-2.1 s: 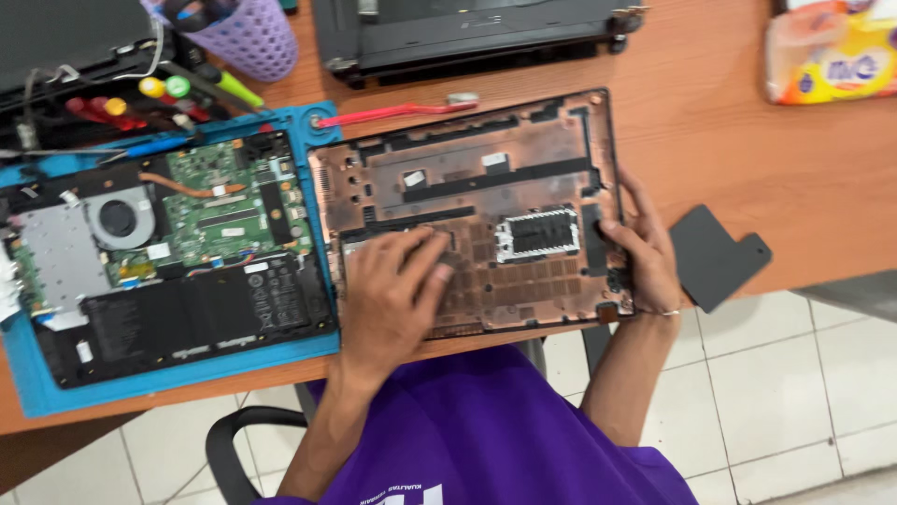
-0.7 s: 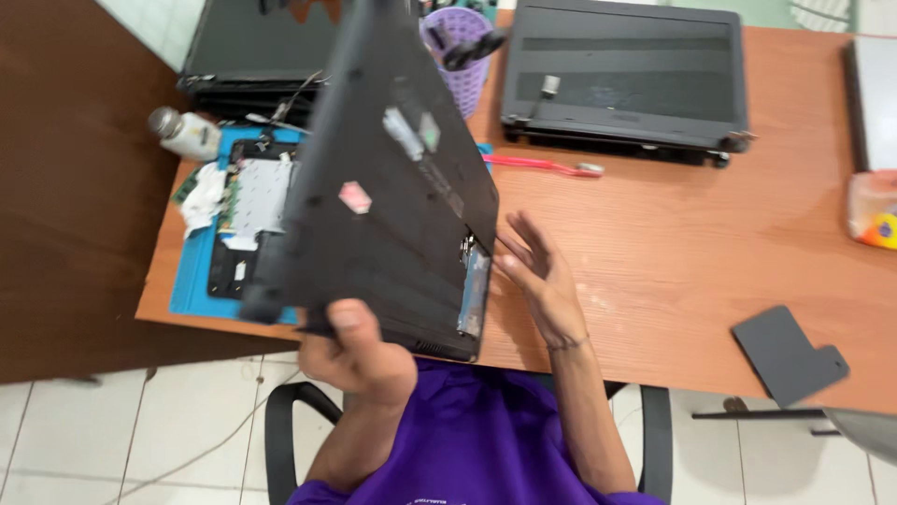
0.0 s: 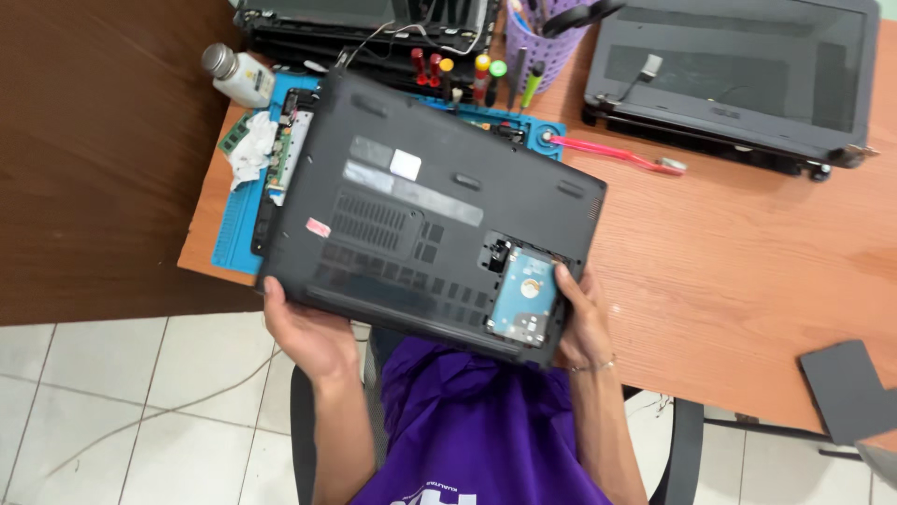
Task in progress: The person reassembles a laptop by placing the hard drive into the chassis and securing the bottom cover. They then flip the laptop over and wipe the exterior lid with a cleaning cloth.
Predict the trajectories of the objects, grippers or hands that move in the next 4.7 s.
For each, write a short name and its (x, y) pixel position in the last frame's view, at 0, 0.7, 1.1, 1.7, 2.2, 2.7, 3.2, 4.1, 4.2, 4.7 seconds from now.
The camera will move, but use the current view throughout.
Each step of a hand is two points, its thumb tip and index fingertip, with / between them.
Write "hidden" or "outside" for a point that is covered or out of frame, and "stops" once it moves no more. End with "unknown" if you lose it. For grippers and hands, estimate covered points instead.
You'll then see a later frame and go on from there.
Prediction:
black laptop bottom cover with hard drive: (432, 222) (404, 236) (399, 194) (386, 189) (382, 186) (383, 185) (386, 191) (410, 208) (406, 210) (409, 203)
left hand: (266, 287)/(290, 253) (279, 259)/(267, 256) (278, 212)/(260, 212) (268, 206)/(258, 209) (270, 199)/(259, 201) (283, 199)/(262, 198) (284, 200)/(265, 197) (302, 213)/(282, 206) stops
right hand: (557, 260)/(549, 242) (509, 247)/(510, 233) (498, 207)/(512, 186) (482, 207)/(506, 178) (478, 214)/(502, 177) (480, 219)/(504, 182) (497, 209)/(512, 191) (524, 230)/(534, 210) (523, 236)/(534, 216) (521, 234)/(536, 209)

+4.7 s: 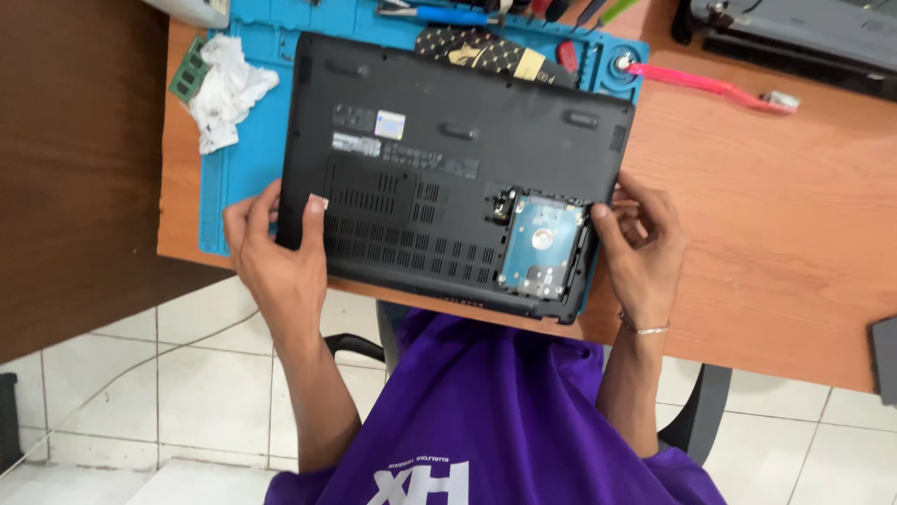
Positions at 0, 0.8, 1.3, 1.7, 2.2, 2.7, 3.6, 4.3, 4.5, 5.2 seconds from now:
black laptop bottom cover with hard drive: (451, 178) (440, 182) (416, 211) (426, 198) (423, 191) (422, 193) (421, 194) (418, 197) (407, 192) (374, 175)
left hand: (320, 202)/(285, 185) (286, 214)/(265, 209) (293, 157)/(246, 99) (385, 123)/(372, 112) (383, 94)/(369, 99) (379, 95)/(369, 107) (379, 95)/(369, 105) (372, 97)/(362, 111) (330, 96)/(326, 116) (264, 234)/(289, 234)
right hand: (596, 213)/(618, 178) (594, 242)/(628, 162) (577, 205)/(579, 143) (588, 181)/(580, 134) (546, 211)/(572, 123) (554, 187)/(563, 127) (544, 191)/(560, 126) (546, 208)/(560, 133) (591, 192)/(571, 157) (509, 295)/(507, 198)

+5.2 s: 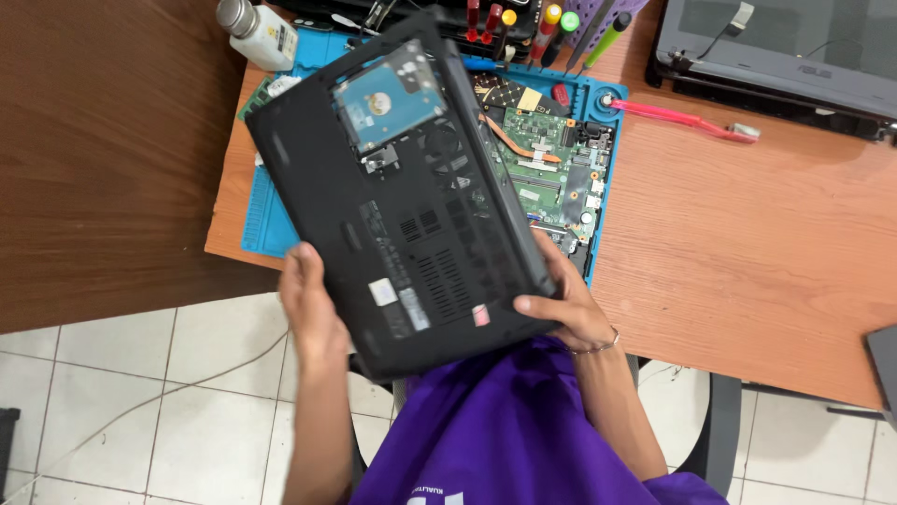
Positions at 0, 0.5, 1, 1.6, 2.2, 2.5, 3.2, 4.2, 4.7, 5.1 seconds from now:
black laptop bottom cover with hard drive: (404, 199) (448, 245) (467, 280) (456, 250) (453, 237) (456, 237) (460, 232) stops
left hand: (305, 246)/(324, 249) (329, 285)/(336, 273) (320, 257)/(324, 254) (308, 248)/(313, 242) (327, 230)/(310, 240) (332, 225)/(311, 235) (512, 172)/(534, 144) (537, 171)/(566, 149) (551, 172)/(545, 159) (547, 176)/(553, 162)
right hand: (515, 303)/(515, 225) (599, 282)/(571, 231) (611, 213)/(594, 208) (581, 172)/(590, 150) (573, 183)/(575, 156) (568, 187)/(574, 157) (584, 187)/(581, 165) (589, 185)/(581, 164) (596, 186)/(584, 166) (599, 188)/(582, 164)

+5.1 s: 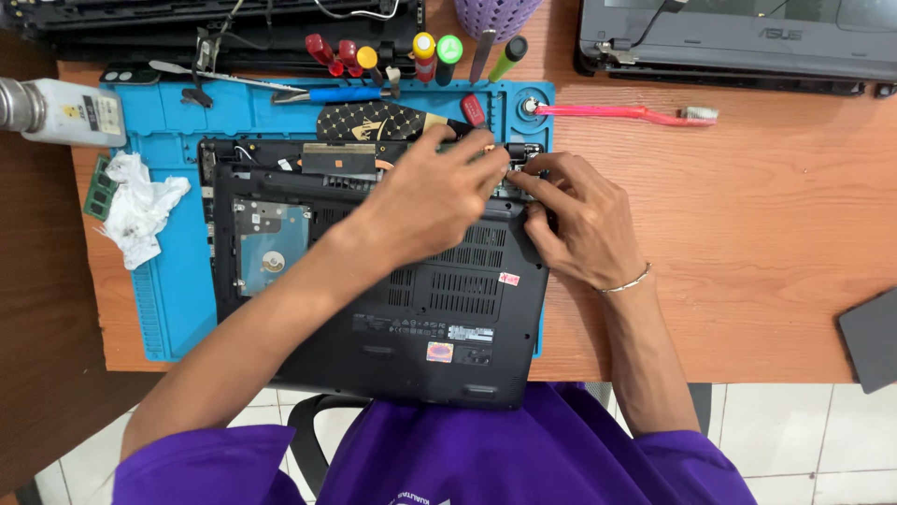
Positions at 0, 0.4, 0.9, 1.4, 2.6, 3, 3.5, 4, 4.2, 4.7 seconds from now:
black laptop bottom cover with hard drive: (381, 290) (379, 290) (377, 291) (380, 289) (394, 286) (403, 288) (394, 284) (375, 271) stops
left hand: (474, 194)/(480, 171) (471, 190)/(485, 165) (450, 191)/(481, 165) (460, 183)/(488, 157) (231, 244)/(201, 204) (244, 276)/(215, 248) (238, 277)/(200, 249) (236, 266)/(194, 240) stops
right hand: (537, 206)/(513, 177) (542, 204)/(513, 175) (545, 209)/(520, 181) (537, 207)/(517, 175) (544, 207)/(560, 189) (560, 241)/(569, 226) (555, 226)/(571, 202) (537, 216)/(553, 192) (539, 209)/(551, 184) (532, 204)/(544, 178)

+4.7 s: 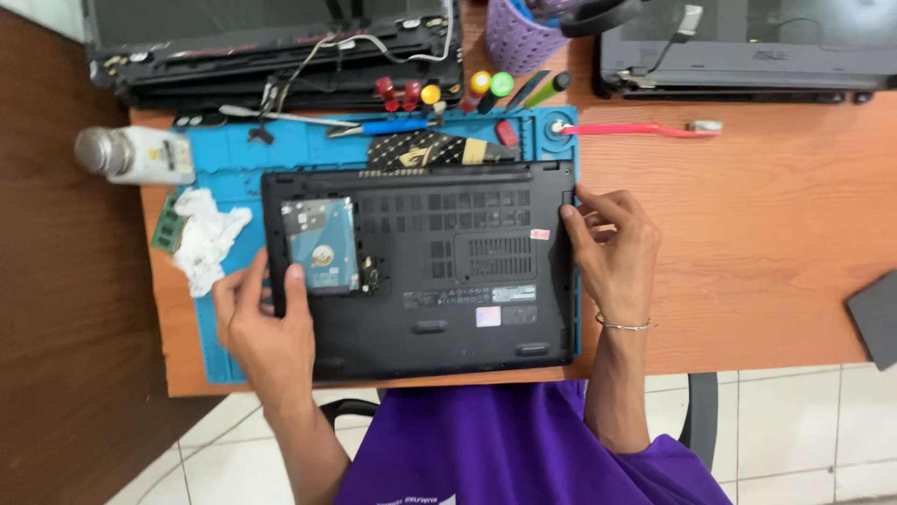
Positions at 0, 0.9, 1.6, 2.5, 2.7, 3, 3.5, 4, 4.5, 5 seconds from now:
black laptop bottom cover with hard drive: (423, 274) (441, 272) (442, 280) (447, 281) (451, 280) (449, 278) (447, 281) (447, 285) (444, 286) (458, 278)
laptop body with motherboard: hidden hidden (435, 284) (431, 290) (436, 289) (436, 286) (437, 286) (445, 290) (451, 291) (470, 283)
left hand: (298, 269)/(264, 249) (294, 222)/(269, 213) (234, 211)/(262, 235) (188, 241)/(236, 233) (199, 231)/(235, 228) (270, 239)/(276, 209) (305, 230)/(309, 209) (399, 215)/(399, 204) (526, 195)/(500, 196) (592, 189)/(554, 188)
right hand: (568, 208)/(577, 185) (575, 180)/(587, 178) (623, 183)/(594, 189) (703, 214)/(676, 221) (707, 215)/(679, 223) (699, 212)/(672, 224) (685, 210)/(659, 211) (669, 202)/(648, 192) (647, 188)/(617, 181) (629, 230)/(600, 189)

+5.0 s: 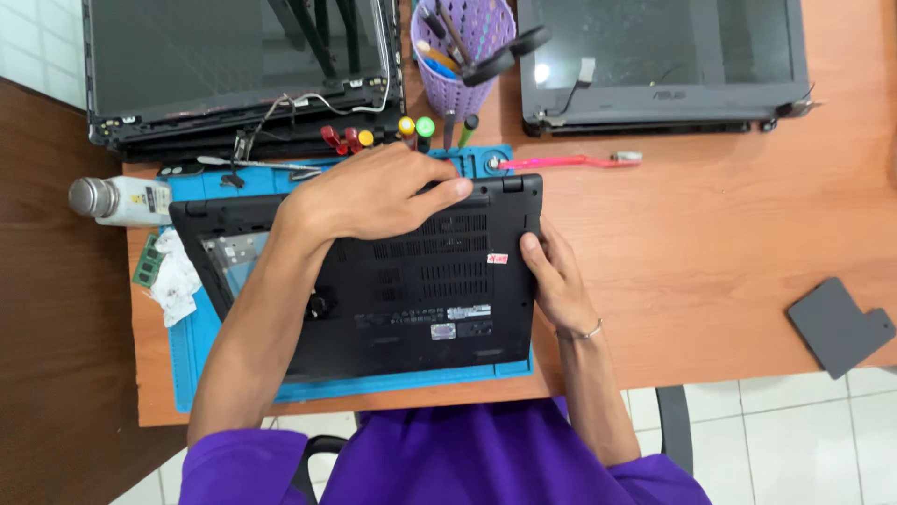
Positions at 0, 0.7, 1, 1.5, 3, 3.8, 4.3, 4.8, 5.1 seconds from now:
black laptop bottom cover with hard drive: (376, 281) (378, 279) (374, 280) (392, 281) (392, 279) (398, 287) (386, 283) (394, 290) (400, 285)
laptop body with motherboard: (376, 278) (378, 276) (374, 279) (392, 281) (392, 279) (398, 287) (386, 283) (394, 290) (400, 285)
left hand: (469, 189)/(452, 198) (544, 187)/(523, 182) (535, 186)/(512, 170) (377, 178)/(361, 194) (194, 242)/(238, 257) (248, 307)/(261, 311) (246, 292)/(251, 307) (260, 285)/(256, 305) (248, 305)/(245, 304)
right hand: (521, 227)/(501, 199) (504, 263)/(494, 234) (500, 259)/(486, 233) (516, 271)/(510, 240) (523, 261)/(516, 237) (529, 255)/(517, 250) (503, 244)/(521, 257) (508, 250)/(530, 256) (519, 239)/(534, 247)

